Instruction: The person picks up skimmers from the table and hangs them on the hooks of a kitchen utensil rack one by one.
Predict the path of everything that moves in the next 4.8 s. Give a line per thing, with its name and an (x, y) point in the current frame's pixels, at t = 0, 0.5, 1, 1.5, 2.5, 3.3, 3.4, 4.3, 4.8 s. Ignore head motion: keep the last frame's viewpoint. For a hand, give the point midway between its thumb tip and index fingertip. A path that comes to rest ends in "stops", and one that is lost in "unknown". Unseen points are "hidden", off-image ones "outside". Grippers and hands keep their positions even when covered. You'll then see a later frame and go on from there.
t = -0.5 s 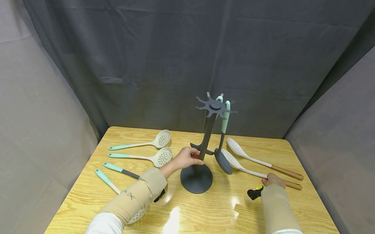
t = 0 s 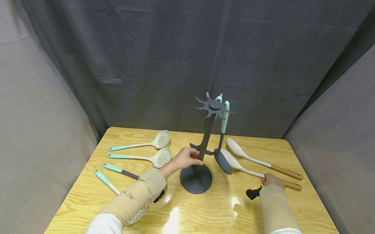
white skimmer with wooden handle: (257, 174) (257, 175) (256, 171) (258, 163) (260, 152) (246, 148) (244, 149) (230, 153) (227, 155)

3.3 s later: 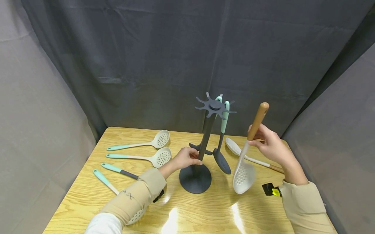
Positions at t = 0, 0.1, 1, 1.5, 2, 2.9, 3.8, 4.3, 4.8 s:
white skimmer with wooden handle: (246, 148) (244, 148) (230, 153) (227, 154) (224, 155) (221, 153) stops
right hand: (252, 136) (250, 136) (234, 141) (230, 142) (227, 142) (225, 142) (225, 140) (228, 138) (247, 131)

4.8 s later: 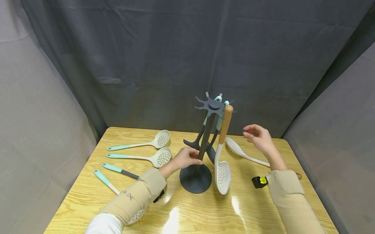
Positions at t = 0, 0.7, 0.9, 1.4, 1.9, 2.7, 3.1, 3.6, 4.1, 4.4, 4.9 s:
white skimmer with wooden handle: (260, 162) (260, 162) (260, 162) (259, 161) (259, 161) (256, 162) (255, 162) (256, 163) (256, 164) (255, 164) (254, 168)
right hand: (247, 131) (269, 151) (269, 157) (268, 161) (269, 159) (262, 161) (264, 164) (264, 167) (264, 169) (263, 170) (259, 176)

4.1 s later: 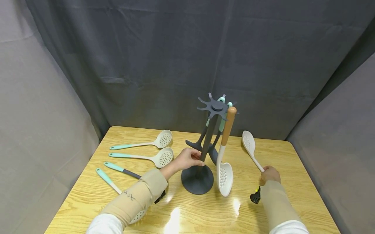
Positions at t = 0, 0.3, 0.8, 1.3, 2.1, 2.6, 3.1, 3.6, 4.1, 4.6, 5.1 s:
white skimmer with wooden handle: (259, 166) (258, 167) (257, 171) (254, 173) (247, 179) (247, 179) (247, 176) (247, 179) (247, 177) (250, 167) (252, 159)
right hand: (267, 171) (267, 172) (262, 179) (257, 183) (247, 190) (248, 188) (244, 185) (242, 195) (242, 192) (245, 173) (249, 155)

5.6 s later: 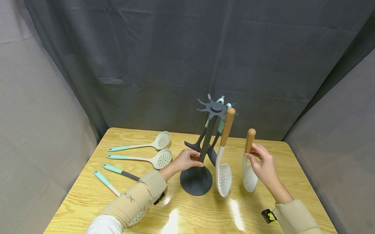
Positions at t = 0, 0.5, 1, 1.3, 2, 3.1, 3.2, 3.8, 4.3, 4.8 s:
white skimmer with wooden handle: (245, 159) (243, 160) (240, 161) (234, 163) (221, 165) (214, 162) stops
right hand: (250, 150) (249, 146) (246, 145) (239, 146) (226, 147) (218, 145) (218, 145) (219, 143) (219, 143) (223, 144)

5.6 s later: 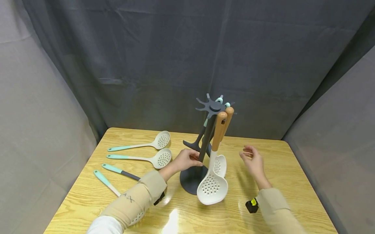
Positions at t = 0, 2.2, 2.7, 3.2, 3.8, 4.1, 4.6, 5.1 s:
left hand: (207, 161) (207, 161) (207, 161) (208, 160) (195, 155) (176, 147) (136, 146) (113, 166)

